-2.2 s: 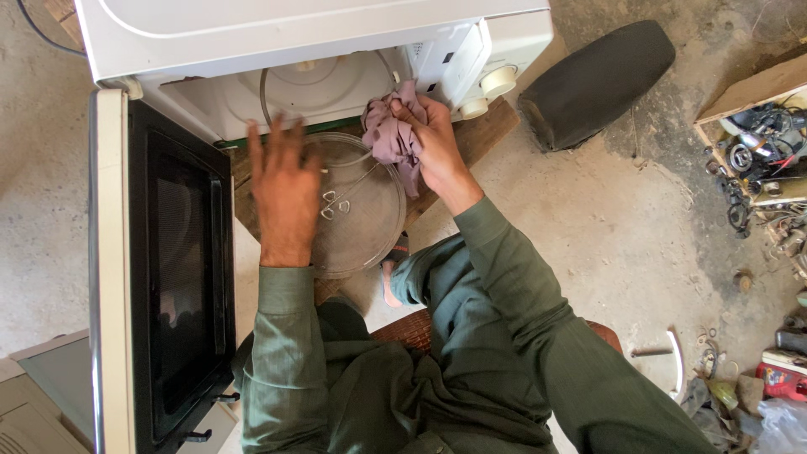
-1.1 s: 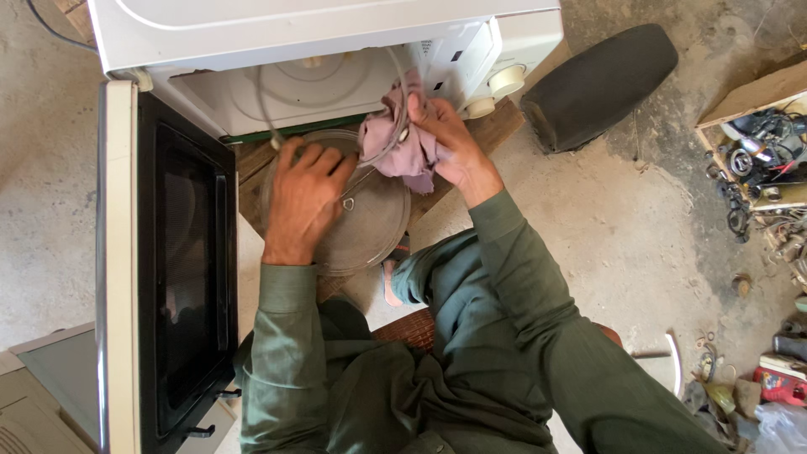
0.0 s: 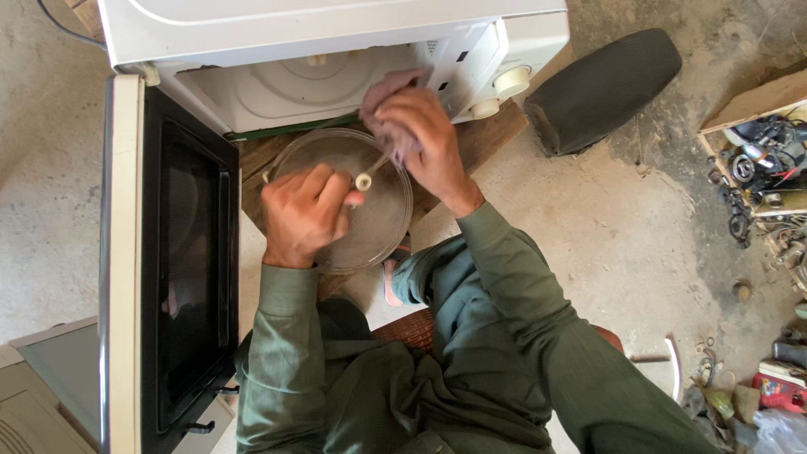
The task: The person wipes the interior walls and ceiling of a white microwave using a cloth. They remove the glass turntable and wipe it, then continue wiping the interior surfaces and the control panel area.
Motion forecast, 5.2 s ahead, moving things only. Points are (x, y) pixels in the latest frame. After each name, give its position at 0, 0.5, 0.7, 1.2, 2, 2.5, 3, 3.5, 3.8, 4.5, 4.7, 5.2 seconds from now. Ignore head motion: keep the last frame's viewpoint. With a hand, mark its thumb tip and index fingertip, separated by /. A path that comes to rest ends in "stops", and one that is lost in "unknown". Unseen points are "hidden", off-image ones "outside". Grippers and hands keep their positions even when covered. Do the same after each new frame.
pink cloth: (392, 111) (394, 120) (390, 129) (381, 145) (379, 147) (393, 132) (383, 155) (385, 165) (393, 148) (390, 156) (399, 139) (387, 159)
turntable roller ring with small wheels: (330, 154) (337, 165) (335, 164) (297, 127) (303, 130) (316, 138) (304, 128) (305, 130) (319, 146) (312, 133) (333, 149) (310, 130)
left hand: (367, 185)/(341, 188) (357, 193)/(330, 204) (308, 202)/(309, 195) (209, 154)/(259, 167) (224, 166)/(268, 174) (238, 147)/(275, 166) (226, 151)/(265, 167) (222, 141)/(261, 163) (243, 136)/(276, 160) (232, 135)/(270, 160) (262, 132)/(289, 161) (232, 135)/(269, 158)
right hand: (388, 127)/(380, 111) (386, 132)/(382, 115) (395, 118)/(383, 100) (377, 141)/(370, 128) (376, 135)/(371, 137) (391, 118)/(387, 119) (374, 146)/(372, 153) (371, 157)/(366, 160) (386, 137)/(384, 151) (381, 145)/(382, 155) (393, 120)/(391, 124) (374, 149)/(376, 159)

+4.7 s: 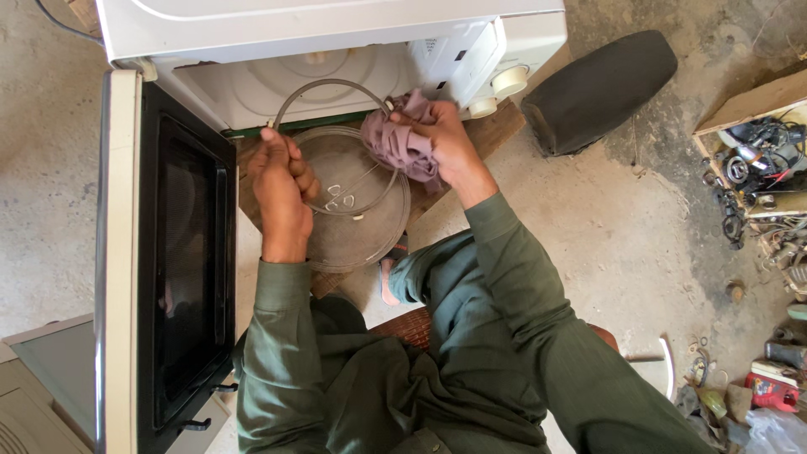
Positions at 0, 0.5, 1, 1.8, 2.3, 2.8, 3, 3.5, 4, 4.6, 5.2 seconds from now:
pink cloth: (401, 137) (389, 158) (373, 156) (378, 142) (376, 145) (357, 161) (392, 127) (363, 156) (365, 158) (389, 130) (343, 177)
turntable roller ring with small wheels: (335, 146) (312, 127) (303, 116) (302, 117) (307, 109) (298, 110) (323, 117) (304, 111) (307, 112) (313, 119) (288, 113)
left hand: (264, 128)/(290, 158) (233, 130)/(270, 154) (224, 140)/(267, 154) (231, 141)/(270, 156) (221, 132)/(266, 146) (226, 138)/(270, 157) (244, 124)/(277, 155) (230, 130)/(274, 156) (233, 131)/(275, 158) (222, 116)/(265, 143) (208, 151)/(253, 163)
right hand: (396, 119)/(394, 122) (377, 147)/(378, 157) (365, 137)/(359, 157) (388, 133)/(378, 135) (380, 128)/(374, 141) (361, 149)/(359, 168) (402, 106)/(389, 113) (370, 133)/(360, 148) (370, 135)/(361, 147) (386, 111)/(379, 126) (352, 159)/(341, 166)

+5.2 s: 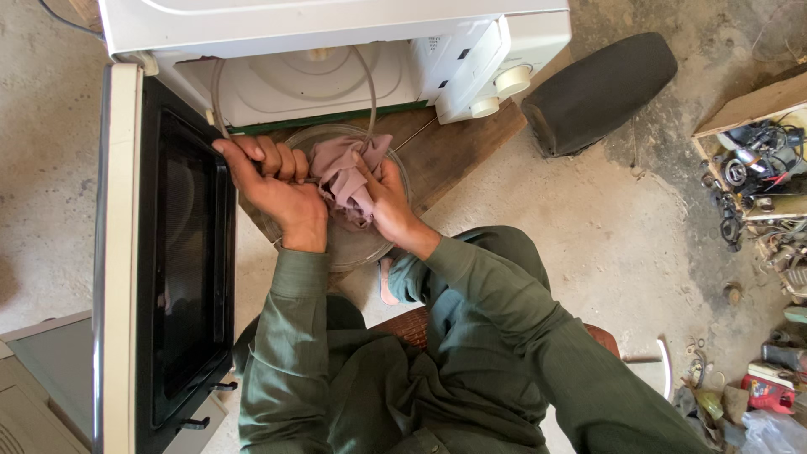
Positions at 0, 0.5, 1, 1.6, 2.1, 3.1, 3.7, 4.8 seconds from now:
pink cloth: (348, 177) (387, 138) (369, 158) (383, 144) (355, 169) (398, 116) (380, 130) (366, 102)
turntable roller ring with small wheels: (294, 111) (316, 108) (311, 106) (312, 112) (303, 108) (336, 138) (354, 155) (331, 170)
left hand: (213, 148)/(258, 161) (233, 111)/(271, 144) (242, 133)/(286, 156) (222, 118)/(268, 138) (213, 135)/(256, 154) (263, 111)/(284, 153) (308, 142)/(346, 171) (275, 136)/(295, 150)
right hand: (358, 159)/(346, 165) (395, 119)/(383, 123) (378, 135)/(365, 150) (382, 126)/(369, 130) (369, 155)/(355, 165) (403, 105)/(397, 104) (347, 166)/(345, 144) (375, 104)/(377, 63)

